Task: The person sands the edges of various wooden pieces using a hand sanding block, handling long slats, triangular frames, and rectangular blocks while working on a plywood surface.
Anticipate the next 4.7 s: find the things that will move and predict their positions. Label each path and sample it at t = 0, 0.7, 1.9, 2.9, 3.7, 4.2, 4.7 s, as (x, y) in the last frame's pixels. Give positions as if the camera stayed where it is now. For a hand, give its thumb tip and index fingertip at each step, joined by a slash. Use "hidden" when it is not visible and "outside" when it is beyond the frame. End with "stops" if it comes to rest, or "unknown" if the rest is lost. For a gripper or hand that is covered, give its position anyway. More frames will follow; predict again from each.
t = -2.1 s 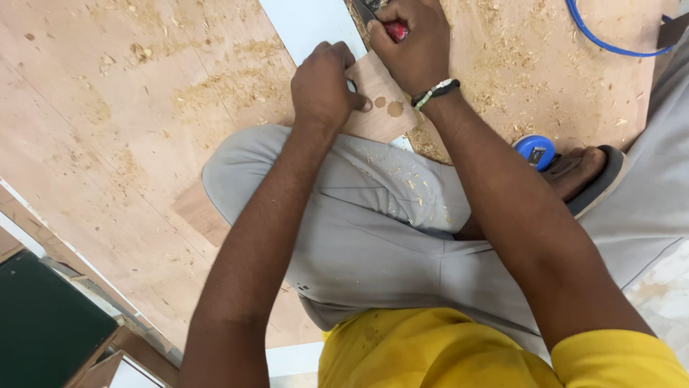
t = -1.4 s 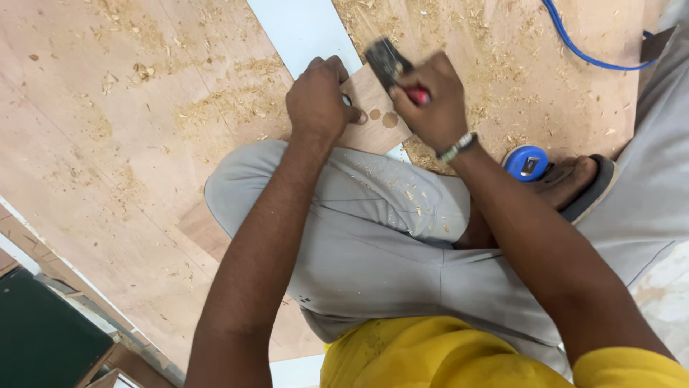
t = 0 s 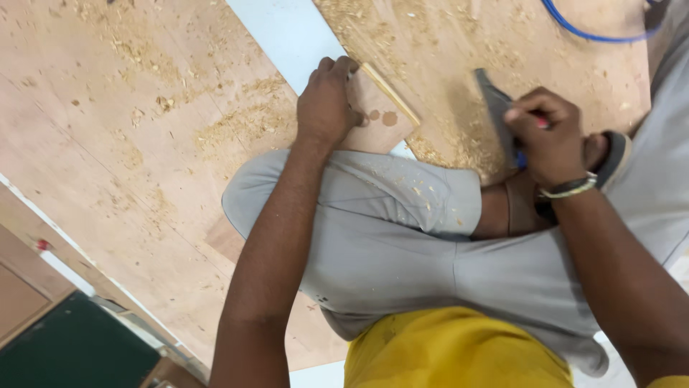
small metal hand plane with red cap: (504, 116) (505, 97) (485, 81) (490, 79) (408, 122) (353, 53) (355, 51)
plywood board with a round hole: (368, 125) (338, 119) (313, 128) (329, 123) (345, 127) (354, 137) (352, 137)
left hand: (366, 124)/(353, 71) (342, 61)/(311, 61) (357, 88)/(298, 64) (393, 118)/(394, 102) (337, 77)/(324, 71) (329, 69)/(330, 65) (331, 62)/(330, 61)
right hand: (501, 116)/(506, 118) (508, 90)/(514, 93) (485, 76)/(493, 83) (493, 73)/(498, 78) (410, 145)/(413, 130) (358, 75)/(362, 64) (356, 68)/(361, 61)

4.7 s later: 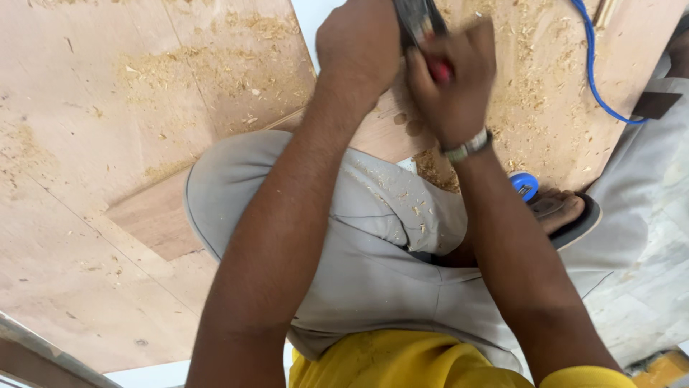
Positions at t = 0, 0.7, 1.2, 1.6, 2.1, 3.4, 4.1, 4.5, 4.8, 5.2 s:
small metal hand plane with red cap: (426, 38) (437, 87) (426, 43) (507, 141) (451, 157) (439, 119) (437, 118) (434, 120) (429, 99) (412, 44)
left hand: (383, 33)/(378, 30) (376, 48)/(372, 41) (373, 49)/(370, 36) unknown
right hand: (416, 57)/(430, 55) (428, 100)/(440, 95) (416, 55)/(428, 56) (514, 146)/(513, 153) (463, 157)/(458, 155) (452, 128)/(451, 119) (449, 113)/(450, 121) (441, 121)/(446, 129) (441, 101)/(446, 111) (426, 45)/(437, 64)

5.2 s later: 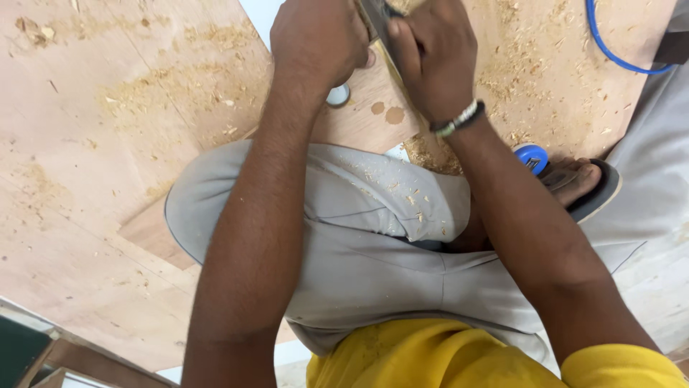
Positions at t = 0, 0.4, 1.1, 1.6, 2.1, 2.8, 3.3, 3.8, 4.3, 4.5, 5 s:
small metal hand plane with red cap: (382, 24) (409, 80) (375, 18) (385, 12) (472, 62) (478, 51) (479, 22) stops
plywood board with a round hole: (355, 121) (350, 118) (350, 119) (354, 112) (346, 106) (312, 47) (285, 39) (197, 79) (212, 33) (218, 27) (230, 25)
left hand: (367, 40)/(348, 33) (356, 24)/(345, 22) (366, 15)/(336, 23) (356, 7)/(343, 7) (359, 42)/(346, 31) (284, 85)/(246, 50) (286, 38)/(237, 13) (279, 11)/outside outside outside outside
right hand: (396, 23)/(413, 42) (420, 80)/(430, 91) (392, 18)/(408, 38) (399, 11)/(413, 28) (494, 39)/(489, 52) (540, 58)/(562, 42) (545, 31)/(541, 22) (566, 26)/(562, 18) outside outside outside

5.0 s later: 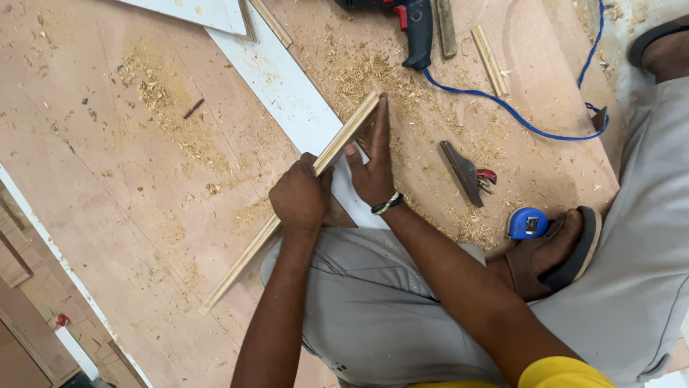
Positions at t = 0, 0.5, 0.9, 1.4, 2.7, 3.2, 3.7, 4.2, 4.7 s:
plywood board with a round hole: (293, 205) (281, 201) (279, 165) (271, 194) (245, 89) (216, 67) (280, 153) (346, 142) (422, 254)
left hand: (333, 171)/(314, 170) (322, 163)/(303, 157) (267, 173)/(243, 129) (305, 154)/(245, 38) outside outside (197, 332)/(138, 255) (342, 349)/(265, 323) outside
right hand: (348, 145)/(386, 99) (378, 150)/(387, 131) (425, 208)/(354, 98) (271, 307)/(267, 199) (3, 30)/outside outside outside outside outside/(287, 14)

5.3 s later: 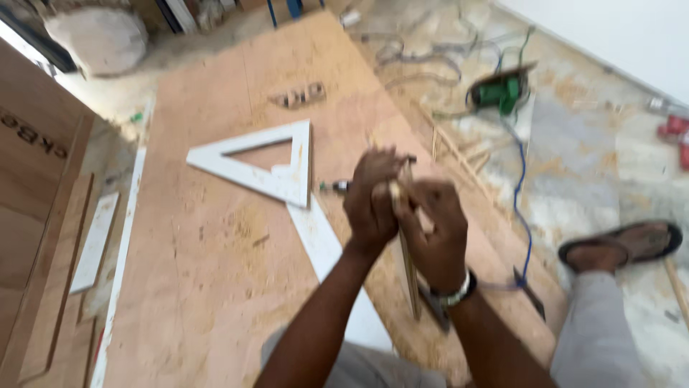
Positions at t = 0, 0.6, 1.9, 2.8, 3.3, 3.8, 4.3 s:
small metal hand plane with red cap: (435, 309) (435, 309) (435, 309) (435, 309) (435, 309) (532, 340) (530, 355)
plywood board with a round hole: (409, 237) (405, 209) (401, 292) (385, 313) (369, 350) (357, 359) (363, 368)
left hand: (383, 186)/(398, 168) (404, 208)/(412, 195) (480, 342)/(469, 300) (459, 351)/(473, 303) (438, 344)/(434, 332) (422, 343)/(404, 330) (426, 354)/(395, 319)
right hand: (398, 208)/(405, 183) (420, 225)/(425, 200) (475, 274)/(455, 254) (519, 378)/(516, 360) (508, 350)/(507, 332) (521, 364)/(524, 332) (526, 363)/(526, 353)

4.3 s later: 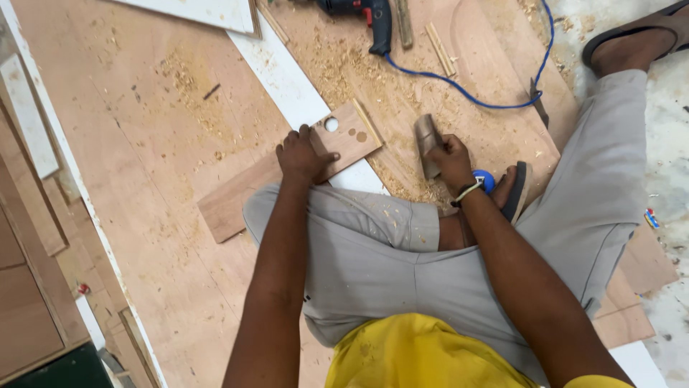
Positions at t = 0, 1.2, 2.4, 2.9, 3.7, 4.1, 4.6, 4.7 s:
small metal hand plane with red cap: (430, 145) (372, 134) (375, 134) (511, 171) outside hidden hidden hidden
plywood board with a round hole: (285, 172) (272, 157) (268, 161) (279, 221) (171, 206) stops
left hand: (338, 155)/(305, 125) (338, 129)/(336, 129) (336, 124)/(333, 124) (350, 152)/(335, 148) (259, 314)/(251, 316) (268, 309)/(265, 312) (260, 306)/(261, 308) (261, 311)/(265, 313)
right hand: (429, 148)/(432, 138) (375, 132)/(378, 133) (378, 126)/(383, 131) (541, 162)/(510, 166) outside (167, 5)/outside (238, 6)/outside (290, 7)/outside

